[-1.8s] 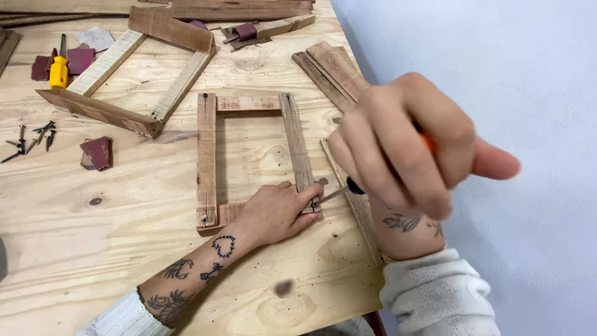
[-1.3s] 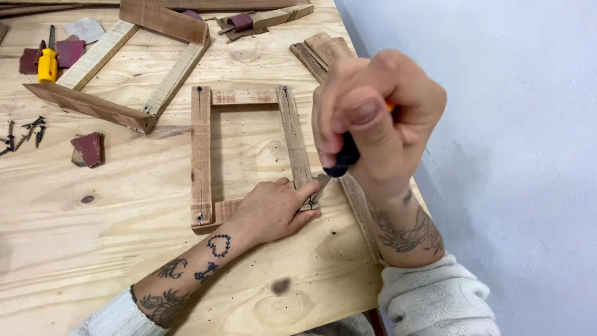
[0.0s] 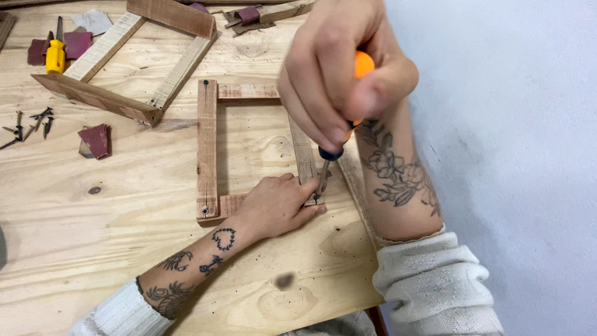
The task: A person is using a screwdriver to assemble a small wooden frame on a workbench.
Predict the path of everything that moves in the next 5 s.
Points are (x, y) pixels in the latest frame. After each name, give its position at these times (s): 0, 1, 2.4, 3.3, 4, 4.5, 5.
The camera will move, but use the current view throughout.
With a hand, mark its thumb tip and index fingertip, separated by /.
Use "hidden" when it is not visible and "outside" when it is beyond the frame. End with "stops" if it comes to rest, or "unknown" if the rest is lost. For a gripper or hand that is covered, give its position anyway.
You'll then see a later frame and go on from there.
black and orange screwdriver: (336, 140) (352, 117) (363, 153) (351, 133) (341, 159) (359, 127) (364, 129)
right hand: (350, 108)/(354, 112) (360, 14)/(364, 36) (484, 76)/(434, 128) (373, 24)/(371, 78) (373, 95)/(376, 115) (405, 20)/(371, 66) (401, 7)/(409, 70)

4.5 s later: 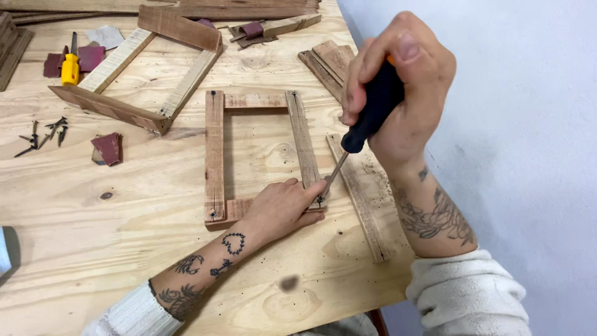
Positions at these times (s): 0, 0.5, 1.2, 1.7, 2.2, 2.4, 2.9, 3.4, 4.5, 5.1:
black and orange screwdriver: (362, 129) (366, 131) (379, 163) (365, 151) (350, 147) (366, 155) (357, 166) (352, 148) (344, 136) (318, 125)
small rectangular wooden frame: (260, 158) (263, 159) (262, 158) (262, 161) (262, 160) (261, 160) (263, 160) (264, 158) (254, 160) (245, 160)
left hand: (323, 217)/(316, 192) (324, 217)/(323, 194) (317, 218)/(325, 195) (325, 218)/(319, 196) (326, 217)/(322, 185) (327, 215)/(327, 182) (329, 215)/(329, 181) (329, 215)/(328, 175) (324, 215)/(316, 177) (306, 205)/(309, 187)
right hand: (401, 36)/(372, 75) (397, 24)/(405, 78) (476, 174)/(460, 129) (376, 60)/(379, 107) (371, 73)/(368, 96) (377, 75)/(376, 107) (425, 120)/(397, 142) (353, 84)/(333, 107) (343, 44)/(332, 69) (300, 14)/(302, 45)

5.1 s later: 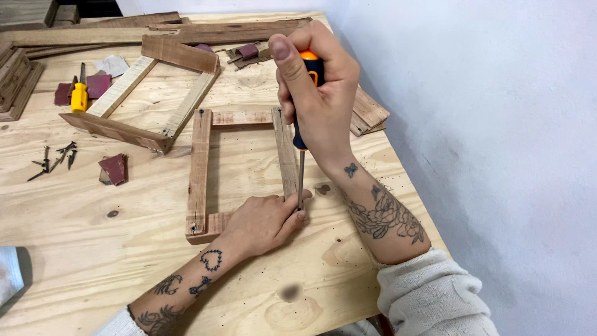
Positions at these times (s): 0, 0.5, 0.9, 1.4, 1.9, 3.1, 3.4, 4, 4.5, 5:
black and orange screwdriver: (301, 136) (306, 161) (327, 168) (333, 156) (319, 153) (314, 160) (314, 178) (307, 163) (303, 132) (307, 162)
left hand: (303, 213)/(306, 196) (306, 213)/(306, 198) (312, 228)/(305, 196) (310, 226)/(305, 194) (309, 228)/(305, 195) (307, 227)/(302, 195) (308, 226)/(305, 197) (309, 227)/(304, 191) (307, 227)/(292, 205) (308, 228)/(304, 193)
right hand: (277, 41)/(283, 66) (307, 98)/(312, 121) (331, 106)/(335, 135) (354, 100)/(344, 117) (323, 74)/(320, 106) (316, 83)/(322, 113) (378, 164)/(373, 162) (293, 103)/(296, 134) (309, 171)/(324, 162) (292, 82)/(309, 142)

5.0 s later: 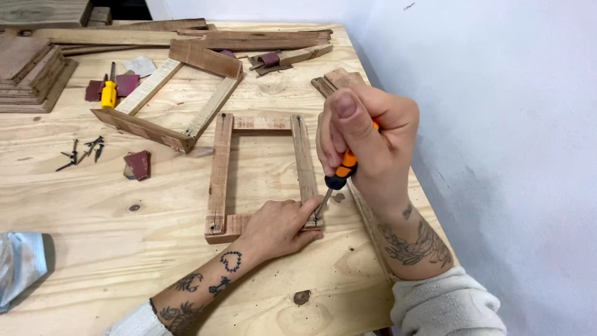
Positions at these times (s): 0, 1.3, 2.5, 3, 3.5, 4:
black and orange screwdriver: (343, 171) (354, 187) (336, 159) (343, 172) (351, 155) (357, 187)
right hand: (338, 96)/(343, 151) (467, 191)/(429, 165) (340, 85)/(334, 110) (378, 116)/(373, 136) (379, 54)/(369, 113) (517, 181)/(436, 150)

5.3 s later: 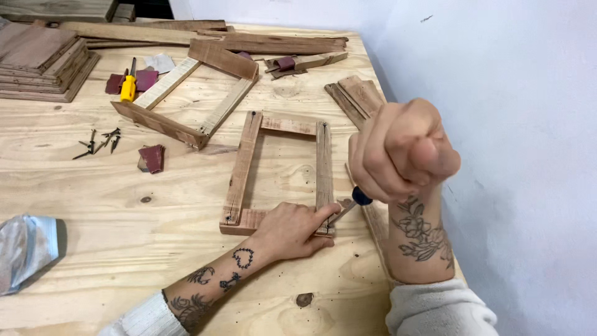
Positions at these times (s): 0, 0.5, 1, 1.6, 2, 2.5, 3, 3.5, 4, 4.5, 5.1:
black and orange screwdriver: (364, 194) (390, 169) (402, 176) (365, 191) (365, 188) (386, 163) (396, 178) (413, 175) (383, 163) (392, 168) (417, 171)
small rectangular wooden frame: (282, 173) (283, 177) (292, 172) (287, 177) (285, 175) (285, 176) (288, 176) (285, 176) (287, 177) (288, 174) (248, 174)
left hand: (333, 243)/(335, 208) (343, 241)/(341, 209) (348, 244)/(343, 211) (328, 259)/(332, 220) (325, 251)/(332, 213) (335, 237)/(335, 203) (334, 238)/(339, 207) (335, 237)/(338, 206) (336, 239)/(340, 203) (336, 236)/(335, 204) (252, 218)/(299, 191)
right hand: (420, 150)/(424, 177) (457, 72)/(427, 130) (441, 104)/(446, 140) (401, 141)/(407, 158) (375, 113)/(390, 154) (420, 73)/(400, 120) (472, 161)/(440, 157) (473, 100)/(439, 141) (404, 98)/(397, 124) (384, 112)/(394, 126) (456, 154)/(476, 134)

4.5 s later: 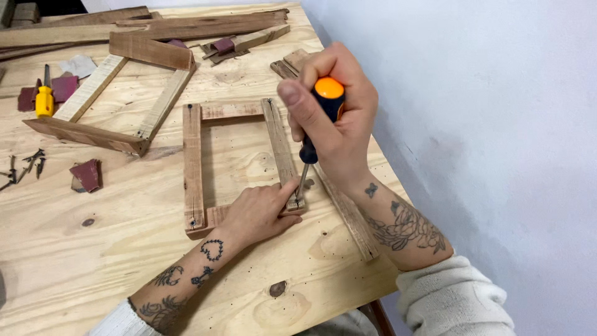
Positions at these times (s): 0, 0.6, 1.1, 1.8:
black and orange screwdriver: (312, 145) (353, 141) (339, 166) (361, 222)
small rectangular wooden frame: (239, 165) (188, 174) (165, 131) (158, 131)
left hand: (300, 219)/(294, 187) (203, 219)/(248, 182) (164, 137)/(190, 123) (106, 117)/(169, 78)
right hand: (285, 84)/(308, 97) (386, 117)/(403, 92) (358, 177)/(366, 164) (370, 247)/(369, 221)

